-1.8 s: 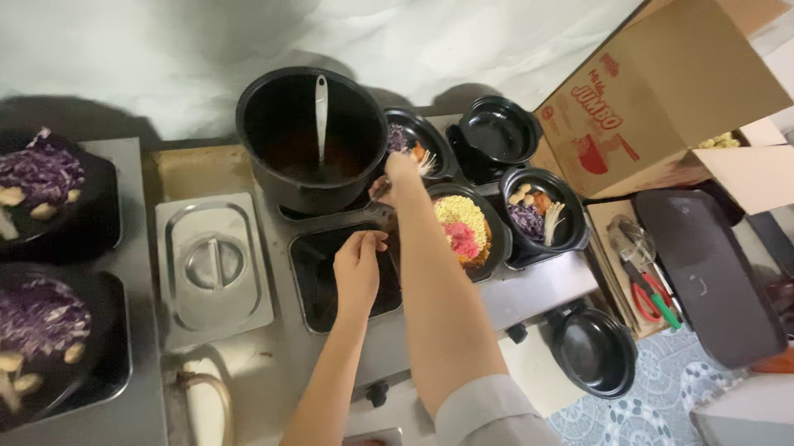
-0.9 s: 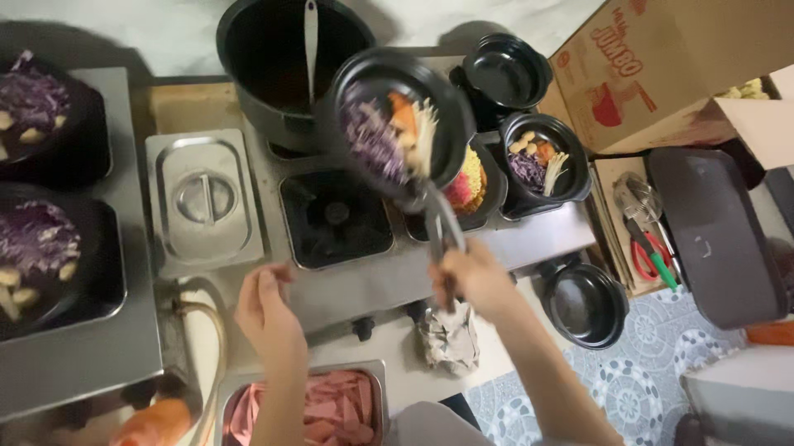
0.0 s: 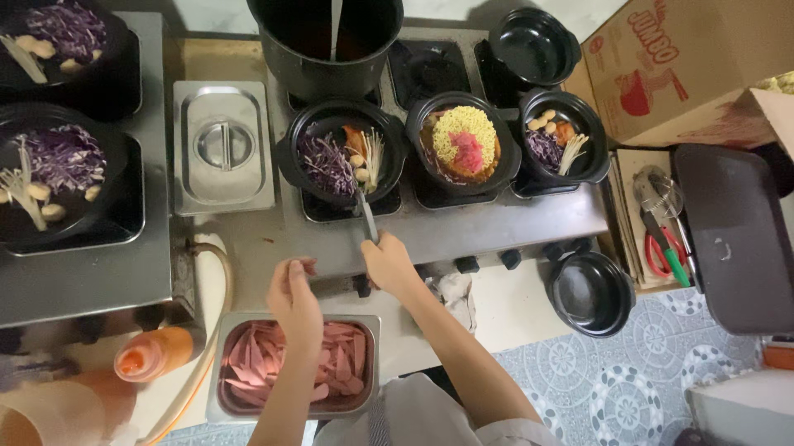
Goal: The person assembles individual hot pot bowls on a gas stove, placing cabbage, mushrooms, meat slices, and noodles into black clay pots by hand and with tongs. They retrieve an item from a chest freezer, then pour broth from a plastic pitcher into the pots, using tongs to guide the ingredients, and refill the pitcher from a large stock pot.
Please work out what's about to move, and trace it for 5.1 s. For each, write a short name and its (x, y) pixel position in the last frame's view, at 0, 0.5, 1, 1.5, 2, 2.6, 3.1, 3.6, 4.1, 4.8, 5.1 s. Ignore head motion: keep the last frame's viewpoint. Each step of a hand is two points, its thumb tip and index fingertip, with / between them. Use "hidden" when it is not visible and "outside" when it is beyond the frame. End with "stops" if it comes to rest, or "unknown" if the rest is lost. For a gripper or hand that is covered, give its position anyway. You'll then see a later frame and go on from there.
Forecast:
metal pot gripper pliers: (368, 219) (376, 216) (377, 212) (382, 211) (431, 274) (471, 292) (492, 301) stops
translucent plastic pitcher: (56, 415) (56, 415) (56, 415) (56, 415) (56, 415) (56, 415) (56, 415) (56, 415) (56, 415) (2, 421) outside
left hand: (295, 267)/(311, 266) (326, 269)/(341, 269) (342, 276)/(355, 276) (366, 273)/(374, 271) (401, 290)/(396, 282) (465, 325)/(457, 322) (462, 323)/(490, 306) (466, 378)/(450, 348) outside (87, 437)/(70, 434) outside
right hand: (368, 244)/(371, 250) (378, 238)/(390, 241) (381, 235)/(395, 236) (389, 240)/(396, 246) (445, 302)/(428, 294) (478, 315)/(477, 284) (505, 372)/(501, 344) (444, 363)/(414, 361) (135, 421)/(133, 383) outside (346, 418)/(339, 403)

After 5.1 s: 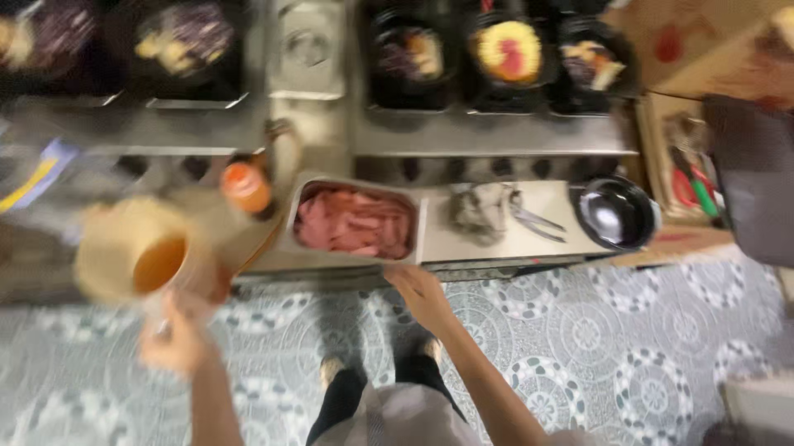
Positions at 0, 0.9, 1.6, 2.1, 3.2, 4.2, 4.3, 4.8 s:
translucent plastic pitcher: (146, 258) (565, 304) (670, 230) (681, 210) (686, 192) (703, 194) (700, 199) (661, 217)
long metal tongs: (706, 160) (706, 160) (706, 160) (666, 143) (663, 114) outside (769, 159) (723, 189)
left hand: (171, 290)/(169, 291) (525, 361)/(514, 335) (639, 282)/(631, 270) (666, 268)/(657, 262) (675, 244)/(665, 241) (691, 243)/(688, 258) (690, 248)/(686, 266) (650, 267)/(642, 290)
right hand: (394, 278)/(388, 269) (664, 297)/(654, 290) (694, 187)/(692, 184) (653, 164)/(651, 162) (643, 118)/(652, 114) (734, 177)/(729, 172) (710, 190)/(703, 183) (694, 192)/(688, 188)

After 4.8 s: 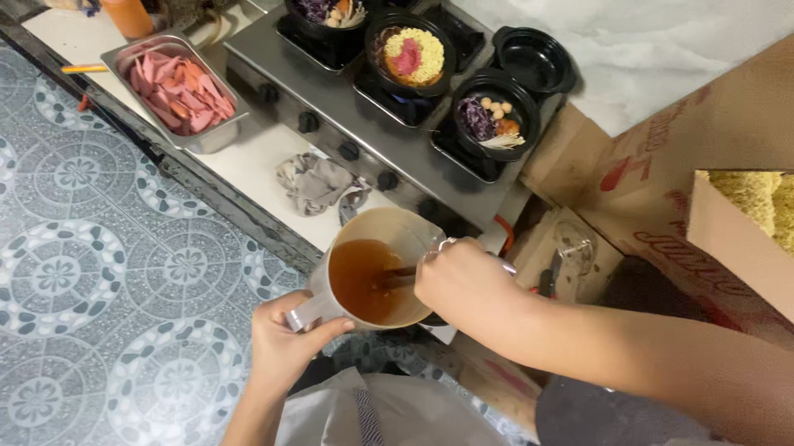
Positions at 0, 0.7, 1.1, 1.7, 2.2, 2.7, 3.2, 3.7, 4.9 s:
translucent plastic pitcher: (382, 269) (304, 185) (265, 86) outside outside outside outside outside outside
long metal tongs: (440, 271) (309, 181) (276, 29) outside outside outside outside (384, 3) outside
left hand: (347, 322)/(314, 334) (272, 226)/(236, 235) (235, 120)/(208, 123) outside outside outside outside outside outside
right hand: (451, 282)/(451, 275) (355, 189)/(355, 188) (303, 70)/(308, 69) outside outside (415, 36)/(419, 19) (421, 52)/(425, 34) stops

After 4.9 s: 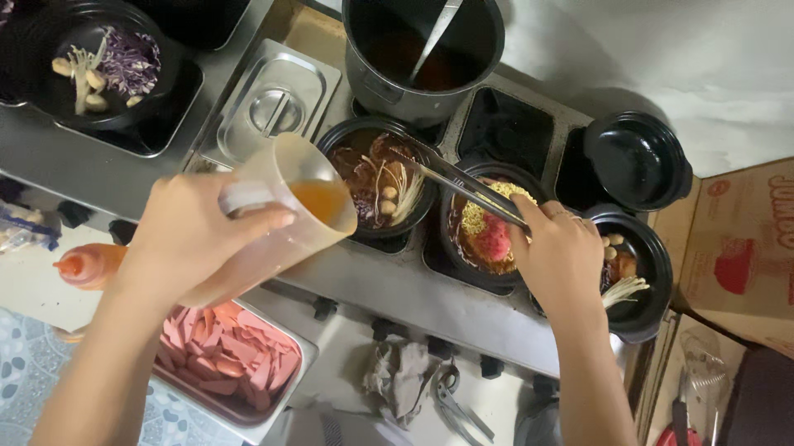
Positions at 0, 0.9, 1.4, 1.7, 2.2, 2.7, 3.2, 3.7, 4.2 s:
translucent plastic pitcher: (279, 213) (262, 239) (272, 239) (275, 232) (293, 223) (288, 223) (283, 219) (283, 217) (278, 214)
long metal tongs: (465, 186) (425, 222) (454, 196) (473, 200) (485, 207) (480, 208) (474, 210) (474, 215) (464, 215)
left hand: (285, 221)/(257, 195) (199, 295)/(190, 278) (220, 287)/(212, 269) (243, 262)/(229, 233) (287, 234)/(269, 205) (298, 226)/(271, 210) (313, 216)/(268, 208) (320, 210)/(276, 205) (334, 202)/(291, 200)
right hand: (512, 227)/(519, 200) (470, 238)/(468, 216) (499, 232)/(504, 204) (523, 237)/(529, 211) (539, 248)/(545, 218) (530, 250)/(537, 222) (526, 254)/(530, 224) (519, 257)/(524, 230) (511, 256)/(515, 227)

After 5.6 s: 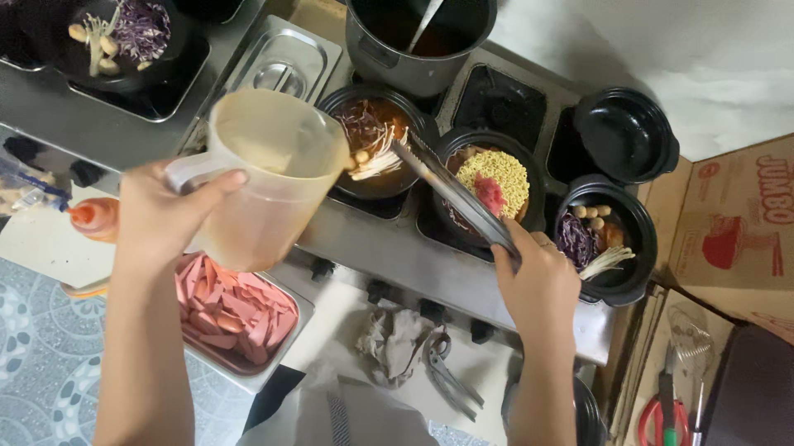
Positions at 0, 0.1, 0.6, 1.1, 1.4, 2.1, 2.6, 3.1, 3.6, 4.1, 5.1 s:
translucent plastic pitcher: (270, 173) (261, 175) (396, 295) (557, 346) (583, 300) (554, 280) (560, 266) (552, 246) (568, 272) (401, 349) outside
long metal tongs: (459, 196) (463, 200) (543, 293) (673, 346) (689, 308) (674, 283) (667, 280) (669, 285) (656, 292) (529, 312) (335, 301)
left hand: (237, 180)/(226, 171) (226, 191)/(215, 189) (356, 319)/(353, 306) (559, 348)/(532, 322) (609, 288)/(571, 276) (601, 253)/(562, 239) (620, 240)/(593, 216) (624, 231)/(609, 206) (608, 241)/(571, 228) (328, 383)/(339, 398) outside
right hand: (497, 247)/(508, 220) (496, 253)/(508, 226) (548, 368)/(566, 350) (686, 413)/(706, 395) (717, 364)/(733, 343) (702, 330)/(713, 307) (694, 325)/(705, 302) (697, 331)/(706, 307) (681, 344)/(689, 323) (557, 373)/(559, 350) (347, 329)/(355, 308)

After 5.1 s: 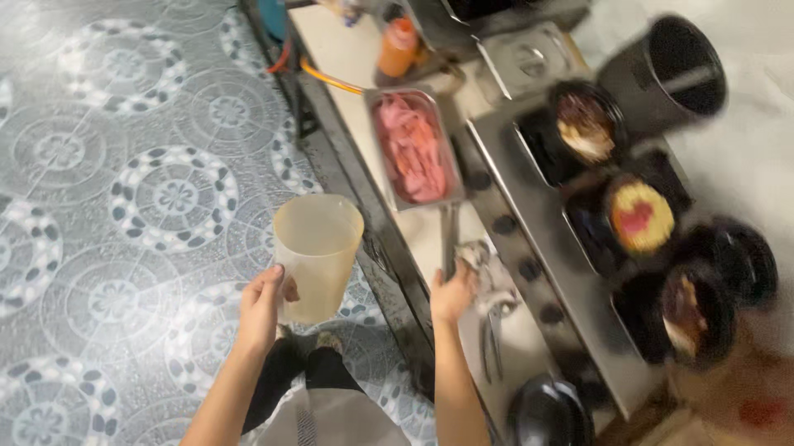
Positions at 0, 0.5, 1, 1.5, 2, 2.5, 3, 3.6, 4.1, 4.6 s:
translucent plastic pitcher: (315, 254) (92, 147) outside outside outside outside outside outside outside outside
left hand: (276, 270)/(291, 288) (126, 170)/(142, 173) outside outside outside outside outside outside outside outside
right hand: (439, 268)/(459, 258) (134, 160)/(127, 159) outside outside outside outside outside outside outside outside

